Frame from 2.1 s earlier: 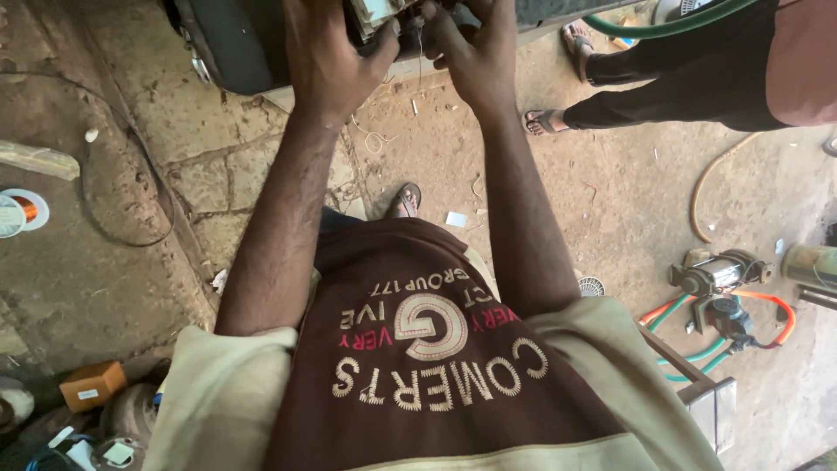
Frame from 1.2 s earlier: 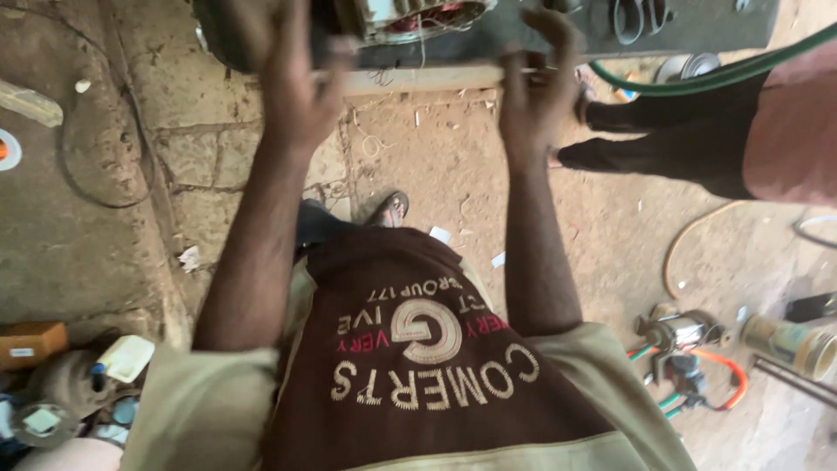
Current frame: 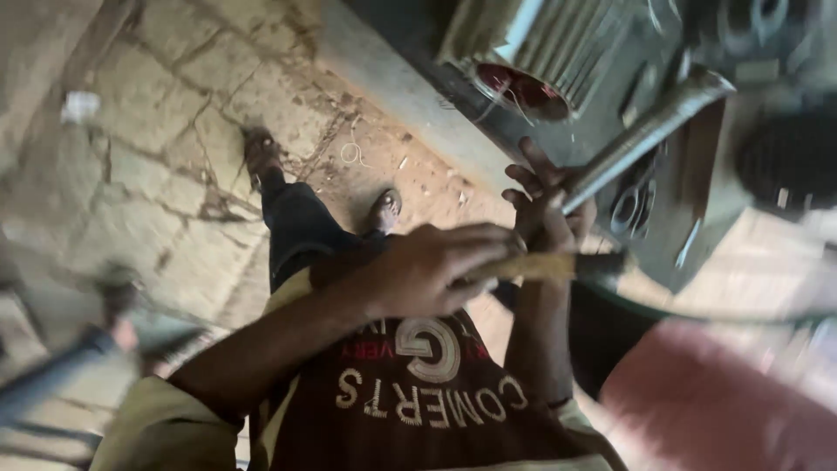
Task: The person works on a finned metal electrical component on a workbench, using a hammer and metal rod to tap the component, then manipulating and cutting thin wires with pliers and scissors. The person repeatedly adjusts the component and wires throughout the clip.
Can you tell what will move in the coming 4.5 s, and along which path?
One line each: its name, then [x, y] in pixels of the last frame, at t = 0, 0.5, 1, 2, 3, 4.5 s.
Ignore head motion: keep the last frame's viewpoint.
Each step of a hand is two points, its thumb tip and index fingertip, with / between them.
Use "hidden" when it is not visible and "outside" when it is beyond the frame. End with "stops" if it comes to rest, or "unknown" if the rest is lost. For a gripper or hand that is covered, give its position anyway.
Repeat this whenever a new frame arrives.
wooden-handled hammer: [543, 267] [514, 111] [419, 39] [438, 111] [443, 86] [476, 91]
thick metal rod: [641, 141] hidden hidden outside [484, 53] [542, 110]
left hand: [491, 282]/[513, 253] [520, 157]/[509, 100] [442, 130]/[433, 79] [442, 163]/[428, 133] [457, 138]/[428, 99] [464, 128]/[468, 139]
right hand: [550, 196]/[556, 172] [488, 94]/[491, 56] unknown

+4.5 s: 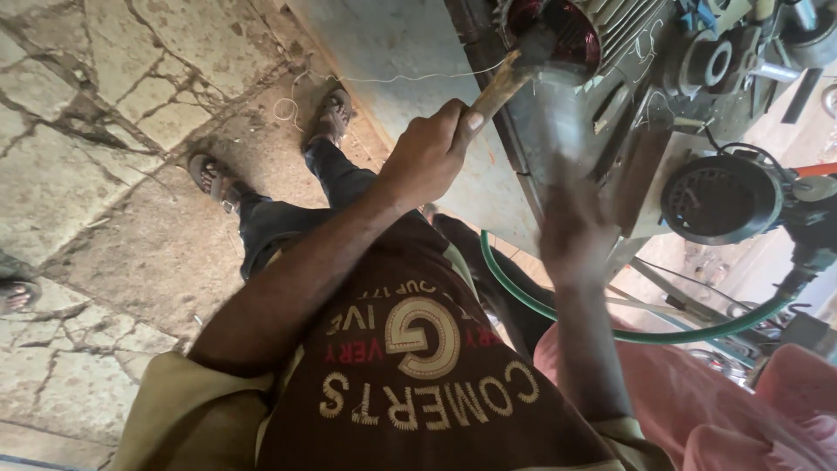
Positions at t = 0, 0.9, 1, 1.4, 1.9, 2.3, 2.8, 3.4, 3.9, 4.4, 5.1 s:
finned metal motor housing: [575, 29] [575, 29] [575, 29] [575, 29] [575, 29] [575, 29] [575, 29] [575, 29] [575, 29] [575, 29] [543, 84]
wooden-handled hammer: [500, 85] [613, 151] [617, 173] [687, 190] [670, 252] [688, 279] [688, 270] [779, 139] [823, 137] outside outside
thick metal rod: [562, 137] [623, 205] [607, 229] [619, 244] [637, 313] [647, 313] [611, 298] [746, 253] [754, 230] [813, 302] [813, 302]
left hand: [476, 116]/[465, 127] [492, 90]/[464, 107] [479, 113]/[454, 125] [475, 121]/[453, 118] [490, 179]/[475, 182] [509, 179]/[491, 186] [487, 162]/[468, 147] [570, 23]/outside [582, 13]/outside [550, 131]/[620, 63] [554, 138]/[622, 103]
right hand: [562, 191]/[581, 153] [489, 187]/[531, 168] [476, 203]/[514, 183] [462, 223]/[499, 213] [461, 228]/[504, 236] [462, 233]/[500, 243] [457, 247]/[483, 248] [577, 197]/[616, 187] [570, 188]/[593, 174] [560, 199]/[602, 199] [554, 168]/[632, 154]

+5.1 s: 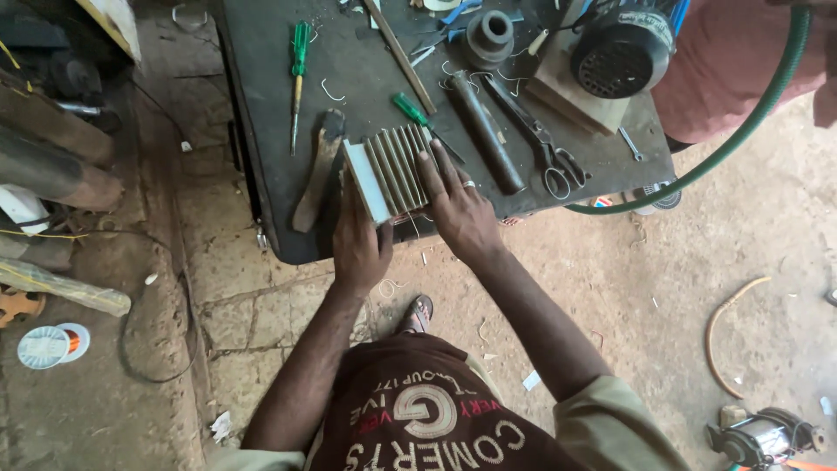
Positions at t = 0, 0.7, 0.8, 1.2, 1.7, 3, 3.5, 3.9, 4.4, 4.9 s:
finned metal motor housing: [390, 174] [390, 175] [386, 177] [385, 176] [378, 188] [381, 178] [373, 178] [374, 179] [348, 198] [348, 198]
left hand: [388, 216]/[360, 178] [384, 220]/[360, 191] [383, 219]/[358, 190] [389, 223]/[357, 191] [388, 222]/[347, 194] [380, 219]/[339, 184] [375, 212]/[337, 179] [368, 219]/[344, 192] [336, 251]/[323, 226] [392, 223]/[384, 204]
right hand: [434, 204]/[428, 152] [416, 216]/[438, 171] [407, 222]/[434, 169] [390, 224]/[425, 171] [379, 237]/[418, 179] [404, 209]/[419, 180] [395, 209]/[423, 157] [403, 208]/[425, 170] [405, 233]/[413, 226] [393, 246]/[401, 243]

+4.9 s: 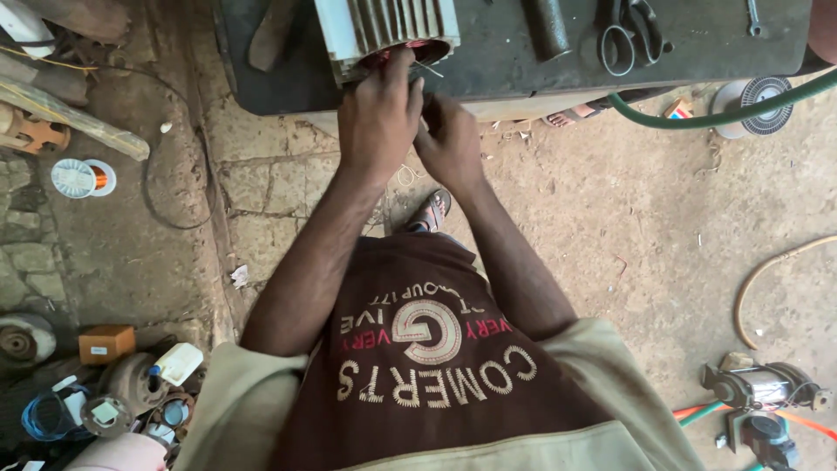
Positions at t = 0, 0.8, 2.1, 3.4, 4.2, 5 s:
thin white string: [421, 81] [379, 91] [409, 104] [440, 79] [405, 72] [457, 75]
left hand: [415, 83]/[406, 54] [295, 109]/[287, 116] [400, 120]/[389, 104] [398, 113]/[394, 117] [366, 75]/[377, 73] [378, 86]/[367, 80]
right hand: [413, 115]/[424, 114] [414, 116]/[420, 108] [419, 136]/[429, 150] [453, 88]/[463, 57] [454, 104]/[431, 107] [435, 92]/[440, 88]

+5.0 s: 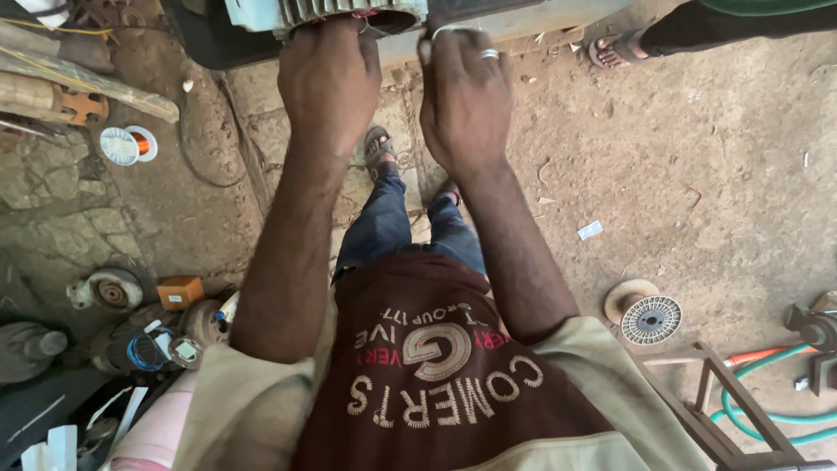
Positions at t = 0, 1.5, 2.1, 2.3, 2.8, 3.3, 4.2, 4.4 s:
thin white string: [442, 29] [371, 47] [393, 52] [392, 41] [324, 40] [352, 54] stops
left hand: [366, 39]/[354, 32] [371, 62]/[376, 70] [359, 3]/[363, 1] [358, 14]/[365, 13] [313, 96]/[324, 86] [288, 99]/[285, 87] [294, 94]/[284, 83] [291, 92]/[279, 83]
right hand: [423, 49]/[432, 40] [392, 66]/[413, 105] [407, 58]/[403, 95] [418, 58]/[406, 85] [410, 151]/[403, 150] [433, 119]/[447, 79] [818, 85]/outside outside

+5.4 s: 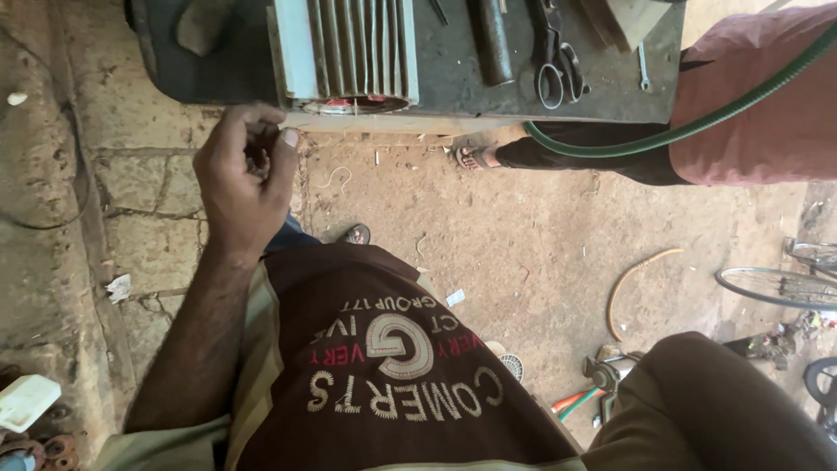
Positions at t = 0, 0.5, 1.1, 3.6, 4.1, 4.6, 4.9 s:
finned metal motor housing: [345, 52] [345, 52] [345, 52] hidden [321, 97] [315, 89] [323, 39]
right hand: [677, 150]/[699, 120] [672, 140]/[701, 105] [652, 162]/[690, 125] unknown

